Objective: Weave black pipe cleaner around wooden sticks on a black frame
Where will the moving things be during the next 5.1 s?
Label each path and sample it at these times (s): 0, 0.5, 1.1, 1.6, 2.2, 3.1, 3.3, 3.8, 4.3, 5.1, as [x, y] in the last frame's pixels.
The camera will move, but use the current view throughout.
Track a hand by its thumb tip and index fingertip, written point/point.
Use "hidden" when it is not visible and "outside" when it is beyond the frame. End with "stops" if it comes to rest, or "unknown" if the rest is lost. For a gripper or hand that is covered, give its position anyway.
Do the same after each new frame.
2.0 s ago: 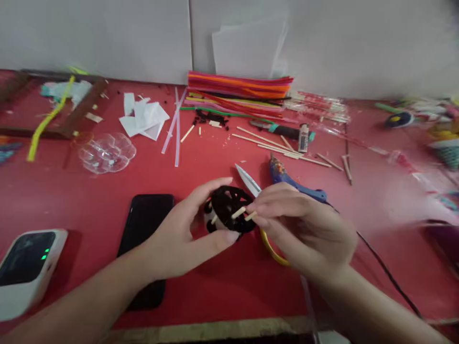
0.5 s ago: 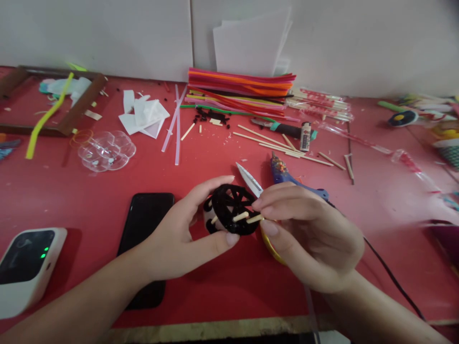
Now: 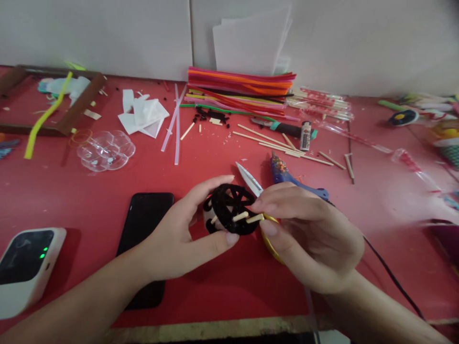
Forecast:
black pipe cleaner wheel frame: [232, 210] [231, 211] [229, 199] [227, 194] [228, 193] [228, 198] [228, 198] [228, 198] [228, 198] [218, 193]
short wooden stick: [255, 219] [252, 220] [245, 215] [244, 222] [244, 226] [243, 234] [242, 234] [241, 233] [242, 233] [226, 223]
left hand: [234, 236]/[231, 182] [233, 237]/[231, 181] [232, 223]/[224, 173] [227, 226]/[222, 169] [227, 254]/[223, 175] [225, 251]/[222, 180] [225, 253]/[223, 181] [225, 252]/[226, 183] [225, 251]/[225, 182] [242, 244]/[208, 167]
right hand: [263, 225]/[262, 217] [263, 222]/[257, 223] [253, 220]/[254, 202] [246, 244]/[254, 213] [244, 245]/[268, 208] [242, 248]/[268, 221] [241, 246]/[267, 221] [241, 247]/[265, 222] [240, 247]/[264, 222] [263, 280]/[256, 208]

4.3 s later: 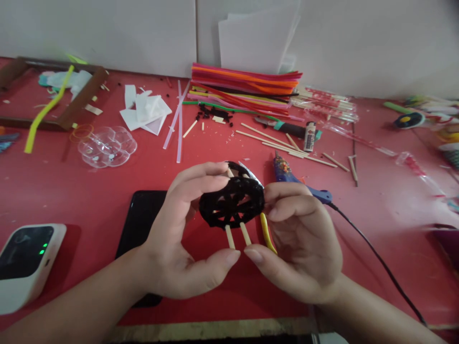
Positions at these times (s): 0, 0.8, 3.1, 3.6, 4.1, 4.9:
black pipe cleaner wheel frame: [232, 198] [222, 193] [216, 184] [216, 186] [214, 185] [212, 180]
blue hot glue gun: [288, 176] [288, 176] hidden hidden [337, 202] [305, 241]
short wooden stick: [245, 234] [230, 224] [214, 187] [214, 187] [213, 188] [215, 206]
left hand: [227, 252]/[231, 182] [244, 245]/[213, 167] [232, 205]/[208, 169] [231, 205]/[209, 170] [230, 202]/[207, 168] [215, 201]/[201, 155]
right hand: [243, 248]/[269, 223] [267, 283]/[261, 209] unknown

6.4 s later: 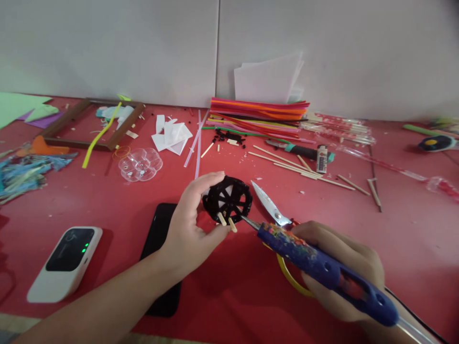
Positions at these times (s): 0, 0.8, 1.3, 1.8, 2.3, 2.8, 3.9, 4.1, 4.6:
black pipe cleaner wheel frame: [228, 201] [227, 200] [227, 200] [227, 201] [205, 182] [201, 179] [203, 182] [209, 186] [237, 211]
blue hot glue gun: [321, 267] [321, 266] [321, 266] [308, 261] [300, 213] [311, 204] stops
short wooden stick: [232, 225] [234, 225] [234, 225] [237, 225] [206, 192] [198, 186] [199, 189] [204, 192] [239, 209]
short wooden stick: hidden hidden hidden hidden [218, 213] [218, 213] [246, 188] [253, 182] [286, 212]
left hand: [229, 220]/[220, 178] [227, 218]/[221, 179] [225, 218]/[219, 178] [224, 214]/[227, 184] [219, 196]/[195, 166] [214, 190]/[190, 166] [216, 193]/[191, 168] [225, 200]/[201, 171] [246, 229]/[230, 188]
right hand: [302, 264]/[293, 248] [304, 263]/[293, 249] [301, 264]/[292, 246] [295, 258]/[291, 245] [315, 225]/[301, 206] [256, 222]/[247, 224] [242, 208]/[231, 211] [263, 204]/[251, 202] [286, 210]/[287, 206]

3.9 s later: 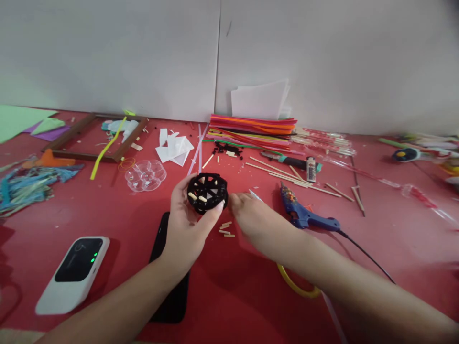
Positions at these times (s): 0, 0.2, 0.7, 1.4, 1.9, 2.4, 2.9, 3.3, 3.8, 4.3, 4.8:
black pipe cleaner wheel frame: [207, 192] [212, 196] [238, 218] [240, 228] [240, 228] [240, 227] [240, 227] [241, 228] stops
short wooden stick: [203, 199] [208, 202] [240, 217] [252, 229] [252, 230] [253, 233] [253, 234] [252, 237] [253, 249] [253, 251] [254, 253]
short wooden stick: [246, 197] [251, 192] [280, 218] [269, 231] [269, 231] [270, 231] [269, 232] [268, 234] [269, 237] stops
left hand: [219, 202]/[196, 179] [227, 208]/[204, 182] [247, 235]/[230, 197] [252, 245]/[241, 206] [251, 246]/[241, 206] [250, 247]/[241, 207] [252, 245]/[242, 206] [252, 247]/[242, 207] [244, 250]/[238, 202] [242, 248]/[243, 206] [244, 248]/[240, 207]
right hand: [241, 216]/[231, 219] [261, 211]/[250, 209] [281, 216]/[281, 213] [266, 235]/[273, 231] [267, 233]/[273, 232] [266, 235]/[272, 234] [265, 236]/[270, 235] [265, 241]/[268, 238] [267, 247]/[270, 248] [268, 250]/[272, 252] [269, 250]/[272, 254]

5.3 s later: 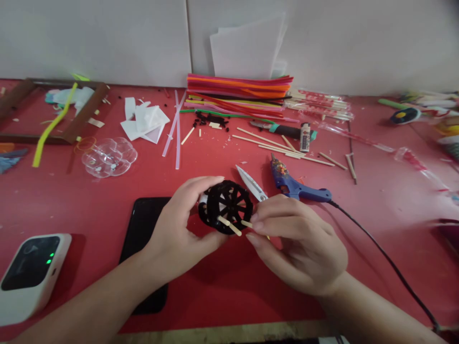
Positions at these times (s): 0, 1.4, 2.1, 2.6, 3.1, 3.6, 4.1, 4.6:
black pipe cleaner wheel frame: [227, 207] [193, 177] [206, 186] [196, 182] [200, 187] stops
blue hot glue gun: [292, 184] [290, 184] [292, 206] [296, 241] [284, 241] [287, 240] stops
short wooden stick: [235, 229] [172, 177] [195, 204] [183, 205] [192, 210] stops
short wooden stick: [247, 224] [187, 177] [210, 208] [198, 207] [205, 212] stops
left hand: [227, 225]/[223, 183] [207, 189]/[187, 156] [220, 204]/[200, 161] [205, 198]/[191, 159] [207, 202]/[197, 162] stops
right hand: [253, 231]/[252, 234] [308, 195]/[302, 184] unknown

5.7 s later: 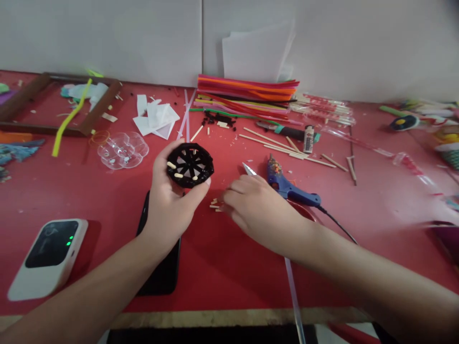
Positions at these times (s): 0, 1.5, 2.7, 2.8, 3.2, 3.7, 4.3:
black pipe cleaner wheel frame: [190, 165] [220, 186] [234, 211] stops
short wooden stick: [178, 176] [209, 188] [231, 195] stops
short wooden stick: hidden [224, 197] [245, 208] stops
left hand: [207, 178]/[184, 143] [233, 205]/[220, 164] [251, 232]/[243, 210] stops
right hand: [227, 202]/[226, 210] [263, 209]/[252, 206] [258, 207]/[269, 204] [258, 208]/[269, 204] [256, 209]/[267, 206] [256, 211]/[266, 207] [254, 213]/[268, 211]

